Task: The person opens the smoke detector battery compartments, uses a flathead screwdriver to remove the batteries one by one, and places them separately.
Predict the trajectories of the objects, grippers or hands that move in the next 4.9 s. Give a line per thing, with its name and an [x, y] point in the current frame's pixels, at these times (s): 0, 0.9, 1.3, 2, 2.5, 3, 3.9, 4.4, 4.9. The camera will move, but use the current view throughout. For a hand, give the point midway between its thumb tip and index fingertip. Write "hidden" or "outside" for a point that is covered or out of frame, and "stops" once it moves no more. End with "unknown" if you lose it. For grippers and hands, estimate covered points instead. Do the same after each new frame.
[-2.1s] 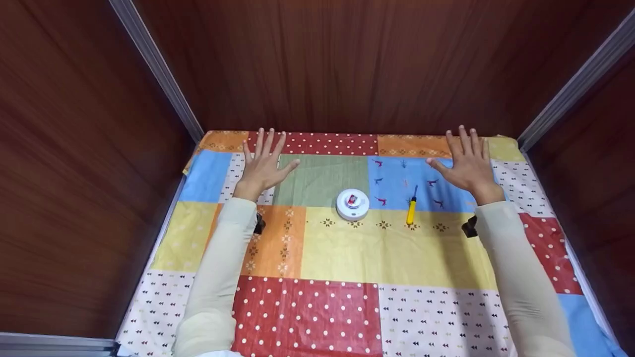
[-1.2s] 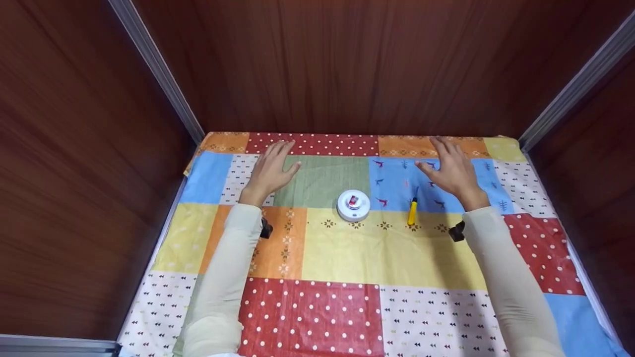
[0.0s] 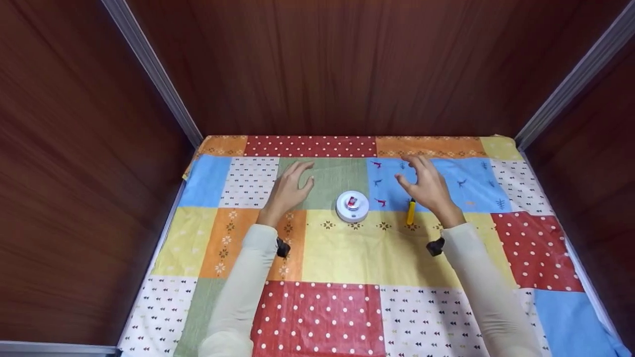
left hand: [319, 167] [335, 179] [339, 183] [344, 193] [346, 200] [348, 203] stops
right hand: [402, 164] [387, 176] [381, 183] [372, 195] [370, 201] [369, 203] stops

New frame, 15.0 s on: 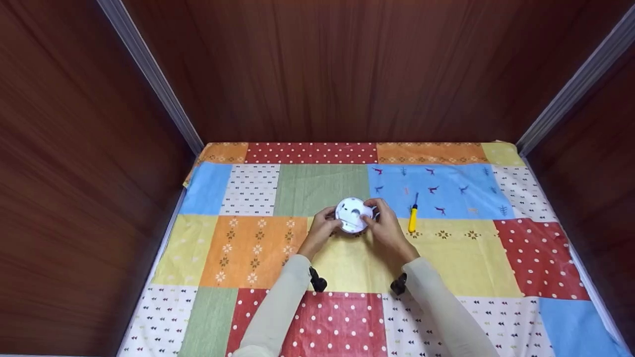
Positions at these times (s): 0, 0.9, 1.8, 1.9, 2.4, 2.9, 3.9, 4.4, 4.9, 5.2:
white plastic cover plate: [355, 212] [361, 208] [379, 193] [381, 192] [396, 190] [412, 188] [433, 191] [441, 196] [446, 202] [447, 207]
right hand: [368, 207] [375, 203] [393, 193] [396, 192] [410, 189] [426, 187] [448, 191] [455, 195] [461, 202] [462, 206]

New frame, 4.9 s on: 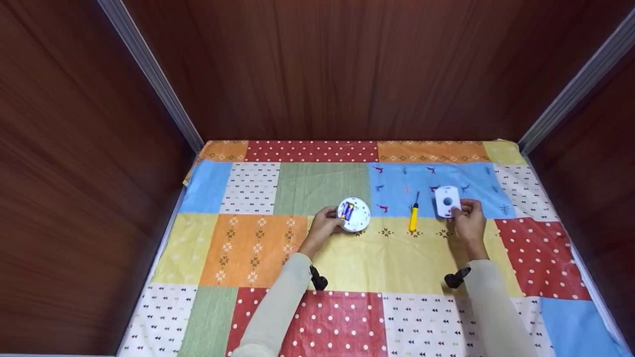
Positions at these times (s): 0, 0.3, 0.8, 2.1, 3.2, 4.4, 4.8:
right hand: [462, 201] [463, 205] [462, 210] [446, 204] [419, 211] [414, 210] [412, 209]

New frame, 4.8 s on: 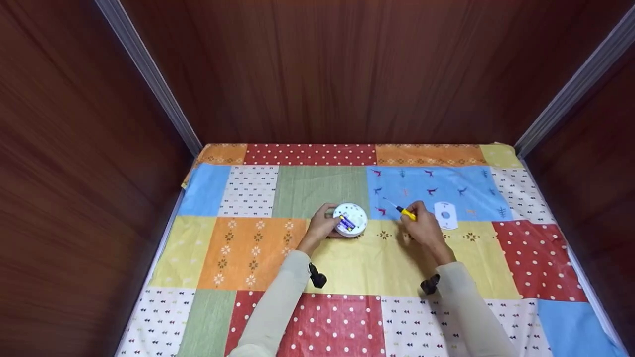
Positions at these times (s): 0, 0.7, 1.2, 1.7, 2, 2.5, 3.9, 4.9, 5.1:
yellow-handled screwdriver: [404, 211] [398, 214] [394, 213] [390, 213] [385, 219] [383, 224] [375, 225] [381, 223] [383, 223]
right hand: [410, 211] [403, 213] [399, 211] [394, 214] [389, 219] [389, 225] [380, 225] [385, 225] [386, 224]

